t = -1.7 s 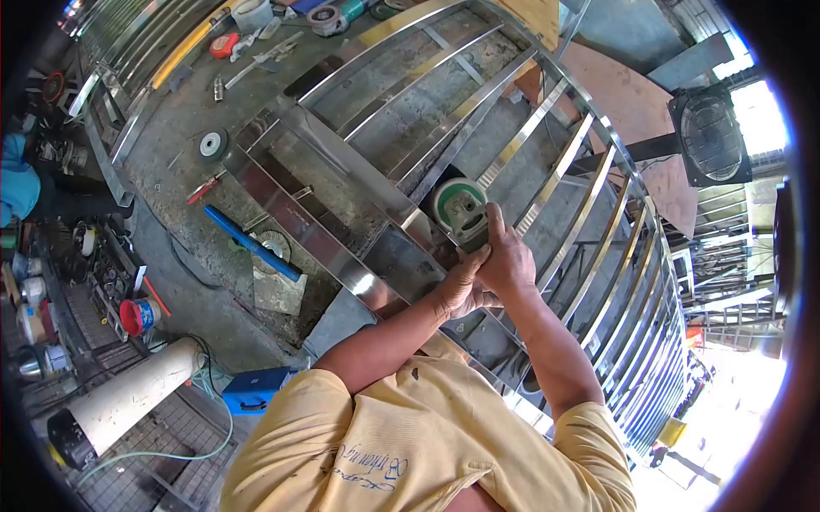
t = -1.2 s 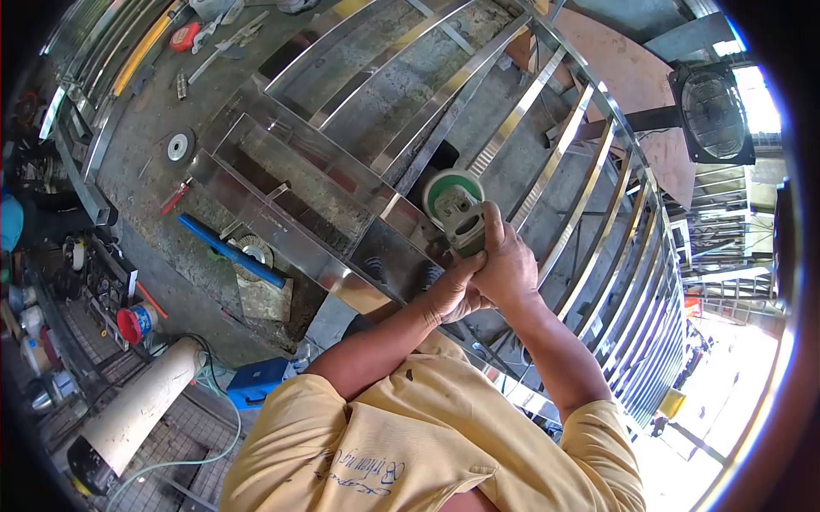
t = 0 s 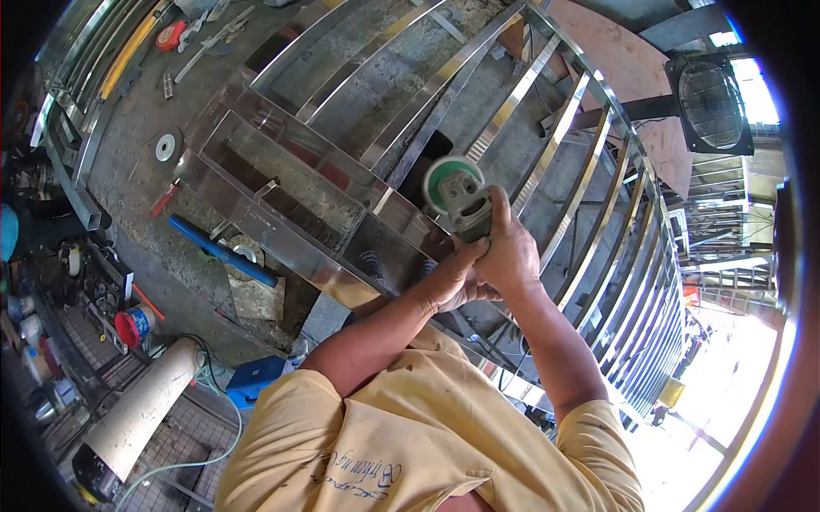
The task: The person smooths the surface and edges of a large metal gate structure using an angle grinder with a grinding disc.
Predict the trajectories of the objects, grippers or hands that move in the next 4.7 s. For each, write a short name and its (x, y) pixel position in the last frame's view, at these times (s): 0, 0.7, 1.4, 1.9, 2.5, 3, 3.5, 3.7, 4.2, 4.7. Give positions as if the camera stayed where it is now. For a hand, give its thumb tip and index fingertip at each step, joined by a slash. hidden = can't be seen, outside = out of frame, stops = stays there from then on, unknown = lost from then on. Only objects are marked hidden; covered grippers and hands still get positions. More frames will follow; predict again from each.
green angle grinder with disc: (466, 207) (464, 212) (486, 232) (491, 263) (488, 257) (490, 262) (429, 201) (395, 167) (395, 154) (395, 157)
left hand: (484, 238)/(509, 242) (484, 239)/(509, 242) (505, 260)/(524, 264) (516, 287)/(523, 309) (518, 278)/(532, 295) (515, 290)/(530, 307) (451, 220)/(479, 238) (415, 176)/(460, 192) (414, 175)/(453, 169) (413, 181)/(455, 175)
right hand: (462, 242)/(493, 189) (465, 247)/(489, 190) (492, 265)/(511, 213) (484, 294)/(511, 239) (487, 289)/(508, 230) (483, 295)/(510, 240) (429, 236)/(452, 173) (414, 191)/(420, 126) (413, 189)/(421, 121) (418, 196)/(418, 129)

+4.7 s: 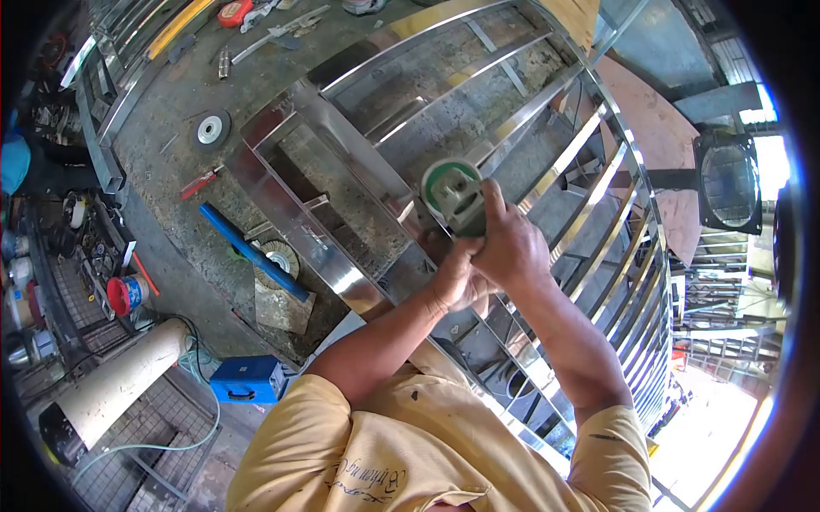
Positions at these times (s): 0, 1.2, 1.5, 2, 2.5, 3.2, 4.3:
green angle grinder with disc: (461, 205) (555, 355) (550, 384) (579, 411) (581, 416) (582, 407) (565, 328)
small green polishing compound block: (236, 251) (236, 260) (458, 378) (544, 395) (561, 413) (331, 346) (281, 315)
left hand: (477, 234)/(509, 231) (247, 269)/(243, 262) (462, 399)/(456, 383) (537, 411)/(541, 414) (552, 424)/(558, 428) (347, 342)/(339, 336) (574, 357)/(578, 342)
right hand: (476, 246)/(488, 183) (552, 386)/(573, 312) (535, 415)/(569, 355) (563, 439)/(594, 382) (567, 444)/(597, 386) (592, 424)/(571, 391) (558, 351)/(585, 314)

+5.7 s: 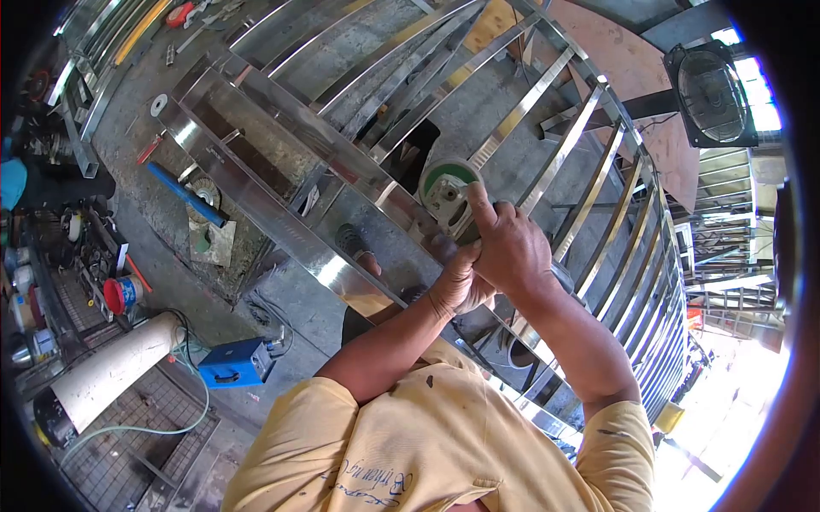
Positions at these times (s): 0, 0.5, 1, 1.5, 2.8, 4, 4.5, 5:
green angle grinder with disc: (456, 205) (452, 201) (466, 212) (491, 237) (469, 198) (465, 218) (452, 205) (466, 220)
left hand: (477, 242)/(507, 226) (476, 240)/(509, 228) (490, 244)/(510, 231) (513, 271)/(526, 261) (490, 232)/(504, 227) (488, 262)/(498, 245) (473, 255)/(496, 229) (485, 266)/(501, 238)
right hand: (477, 247)/(475, 184) (482, 242)/(478, 184) (487, 250)/(489, 190) (509, 270)/(518, 216) (487, 239)/(497, 181) (487, 257)/(493, 194) (474, 248)/(473, 186) (479, 258)/(487, 197)

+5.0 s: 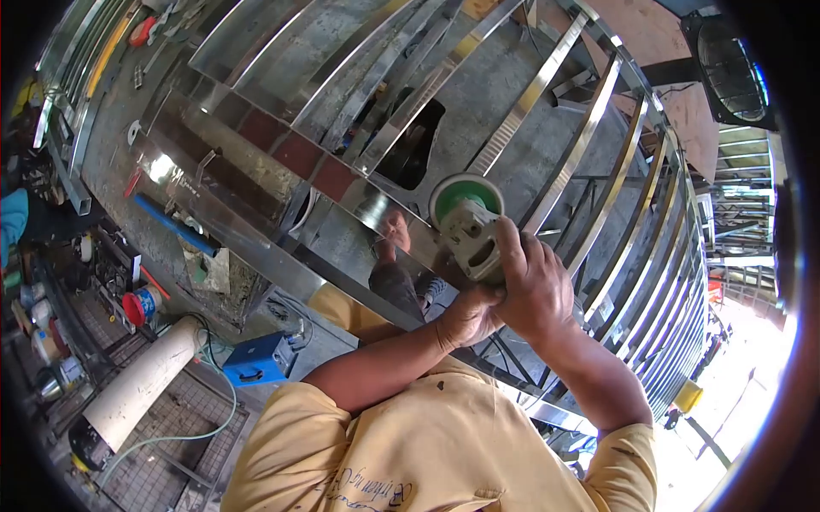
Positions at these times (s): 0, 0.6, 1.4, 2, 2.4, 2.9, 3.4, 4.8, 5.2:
green angle grinder with disc: (474, 238) (519, 274) (605, 344) (505, 373) (365, 291) (391, 295) (383, 290) (394, 311) (355, 275)
small green polishing compound block: (197, 275) hidden hidden (188, 265) (192, 262) (260, 219) (274, 211) (192, 249) (231, 260)
left hand: (496, 296)/(515, 252) (530, 338)/(540, 306) (358, 326)/(376, 304) (197, 264)/(191, 257) (201, 265)/(199, 241) (280, 221)/(272, 201) (295, 215)/(283, 197) (211, 250)/(202, 229) (258, 256)/(233, 240)
right hand: (490, 281)/(498, 215) (521, 315)/(554, 248) (613, 382)/(621, 304) (488, 429)/(559, 290) (329, 340)/(421, 258) (343, 337)/(455, 268) (332, 329)/(447, 271) (372, 356)/(439, 258) (307, 316)/(410, 258)

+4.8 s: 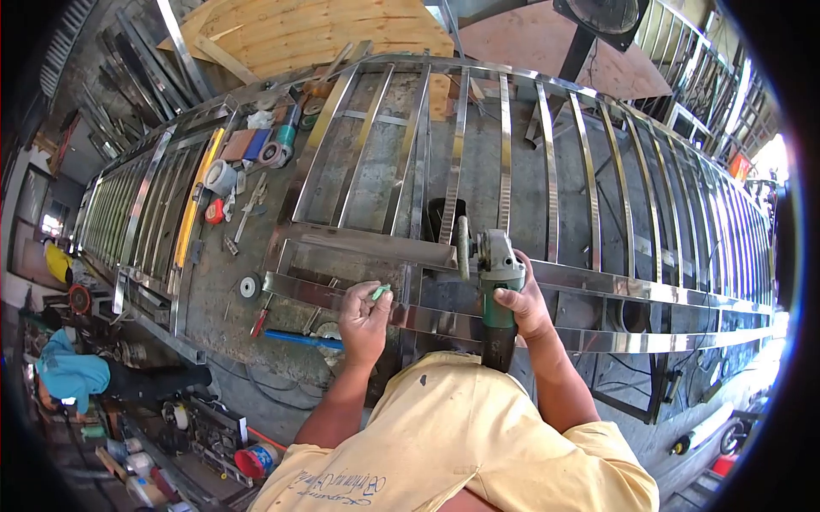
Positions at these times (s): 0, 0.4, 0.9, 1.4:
green angle grinder with disc: (497, 279) (470, 275) (473, 276) hidden
small green polishing compound block: (379, 293) (414, 274) (426, 272) (426, 268)
left hand: (387, 296)/(379, 286) (422, 277)/(410, 268) (430, 275)/(422, 266) (430, 273)/(422, 264)
right hand: (497, 294)/(504, 251) (456, 307)/(491, 257) (458, 310)/(495, 260) unknown

